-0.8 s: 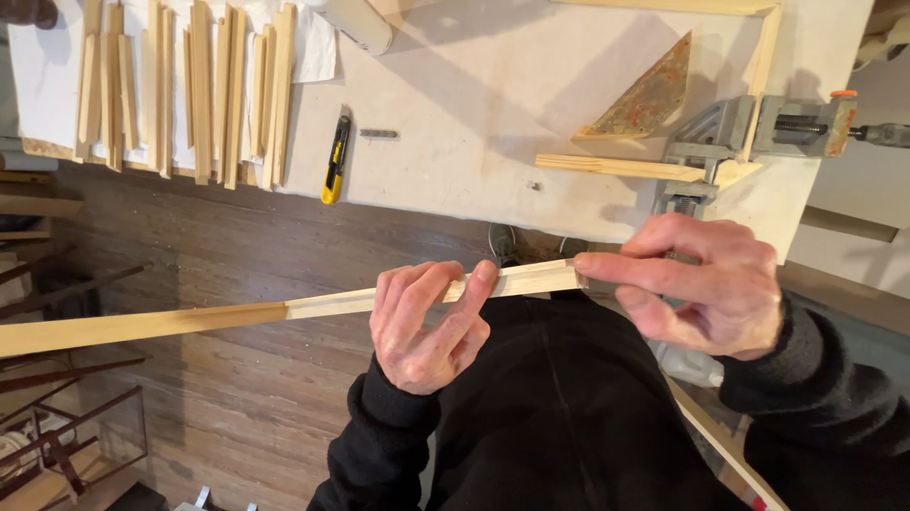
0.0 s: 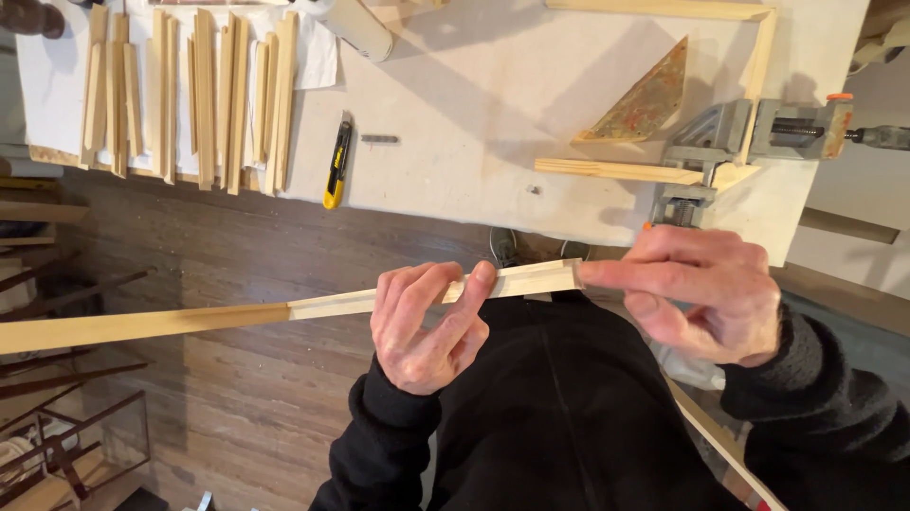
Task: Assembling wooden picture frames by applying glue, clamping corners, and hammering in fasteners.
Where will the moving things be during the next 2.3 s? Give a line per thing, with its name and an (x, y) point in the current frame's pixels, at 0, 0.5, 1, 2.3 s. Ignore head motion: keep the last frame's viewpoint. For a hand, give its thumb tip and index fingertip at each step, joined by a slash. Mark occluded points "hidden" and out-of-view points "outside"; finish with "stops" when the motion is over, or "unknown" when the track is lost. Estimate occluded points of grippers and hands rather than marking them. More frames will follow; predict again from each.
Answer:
L-shaped wooden frame piece: (293, 311) (293, 312) (273, 333) (401, 295)
left hand: (460, 304)/(486, 268) (460, 305)/(484, 270) (438, 317)/(456, 281) (492, 282)/(529, 217)
right hand: (631, 288)/(600, 276) (637, 297)/(609, 285) (692, 285)/(662, 276) (515, 250)/(540, 166)

